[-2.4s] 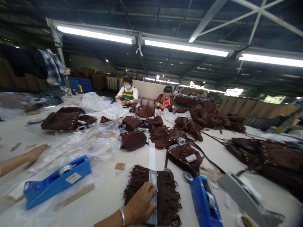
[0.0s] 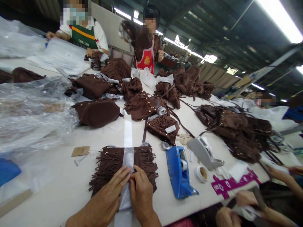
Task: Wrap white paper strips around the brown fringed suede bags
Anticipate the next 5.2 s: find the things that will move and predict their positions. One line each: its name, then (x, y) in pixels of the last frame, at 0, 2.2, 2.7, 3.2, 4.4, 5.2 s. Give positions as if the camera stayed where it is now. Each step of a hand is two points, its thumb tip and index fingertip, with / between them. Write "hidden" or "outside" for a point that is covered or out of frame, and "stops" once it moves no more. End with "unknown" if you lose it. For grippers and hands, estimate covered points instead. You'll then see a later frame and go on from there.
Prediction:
white paper strip: (127, 173) hidden (130, 175) hidden (128, 180) (127, 177)
piece of clear tape: hidden hidden hidden (200, 200) (129, 168) (130, 164)

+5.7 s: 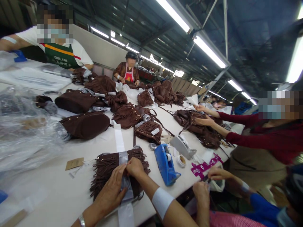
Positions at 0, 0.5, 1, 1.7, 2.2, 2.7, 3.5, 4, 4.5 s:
left hand: (123, 186)/(127, 166) (123, 186)/(126, 167) (124, 186)/(127, 167) (124, 181)/(125, 163) (124, 173)/(118, 160) (125, 171)/(119, 169) (127, 169)/(122, 176) unknown
right hand: (128, 169)/(127, 169) (128, 168)/(129, 168) (127, 175)/(132, 169) (149, 167)/(150, 170) (142, 175)/(141, 176) (182, 170)/(180, 175) (177, 167)/(179, 173) (180, 169)/(182, 172) (180, 175)/(182, 178)

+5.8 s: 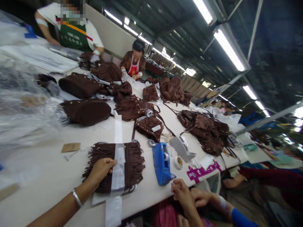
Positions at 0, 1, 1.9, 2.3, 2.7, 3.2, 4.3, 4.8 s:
piece of clear tape: (171, 182) (115, 161) (113, 163) (114, 162) (113, 164) (115, 162) hidden hidden
left hand: (118, 161)/(112, 168) (114, 159)/(112, 168) (113, 160)/(111, 169) (113, 157)/(111, 168) (115, 162)/(112, 170) stops
right hand: (170, 184)/(172, 185) (117, 159)/(119, 157) (114, 163)/(117, 158) (113, 164)/(118, 159) (114, 162)/(118, 160) (115, 168)/(119, 160) (125, 175)/(126, 174) (119, 169)/(118, 167)

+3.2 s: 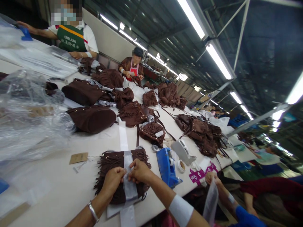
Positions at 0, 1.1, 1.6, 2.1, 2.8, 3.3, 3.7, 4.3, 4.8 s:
right hand: (128, 176)/(131, 167) (139, 183)/(140, 182) (132, 177)/(132, 175) (135, 166)/(135, 168) (128, 169)/(126, 172) (130, 163)/(128, 170) (129, 166)/(128, 170) stops

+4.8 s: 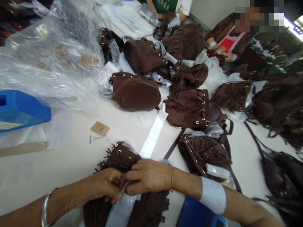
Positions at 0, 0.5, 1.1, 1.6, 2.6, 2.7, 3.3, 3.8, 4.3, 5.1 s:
brown fringed suede bag: (127, 190) (127, 190) (127, 190) (127, 190) (127, 190) (127, 190) (127, 190) (127, 199) (127, 203) (131, 185)
white paper strip: (124, 203) (127, 197) (124, 203) (126, 196) (126, 202) (125, 203) (125, 204) (125, 208) (124, 207) (130, 187)
left hand: (123, 197)/(122, 195) (128, 195)/(125, 193) (129, 196)/(124, 192) (123, 206)/(121, 195) outside/(113, 222) outside/(114, 223) outside/(115, 218) outside/(118, 224) (123, 206)/(129, 188) (136, 186)/(144, 171)
right hand: (131, 191)/(130, 190) (137, 178)/(134, 175) (133, 184)/(124, 177) (137, 191)/(144, 182) (134, 192)/(144, 180) (134, 195)/(144, 182) (125, 213)/(144, 188) outside/(145, 208) outside/(148, 207) (123, 221)/(144, 206)

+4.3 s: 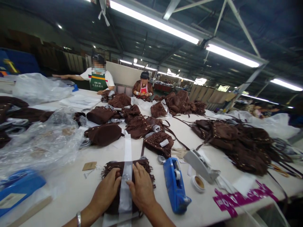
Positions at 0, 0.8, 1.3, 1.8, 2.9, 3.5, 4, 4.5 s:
left hand: (123, 178)/(123, 173) (128, 176)/(126, 161) (128, 177)/(129, 163) (126, 180)/(126, 164) (119, 195)/(120, 179) (111, 222)/(115, 197) (112, 224)/(115, 198) (113, 224)/(116, 200)
right hand: (132, 182)/(133, 168) (127, 190)/(131, 169) (128, 194)/(128, 179) unknown

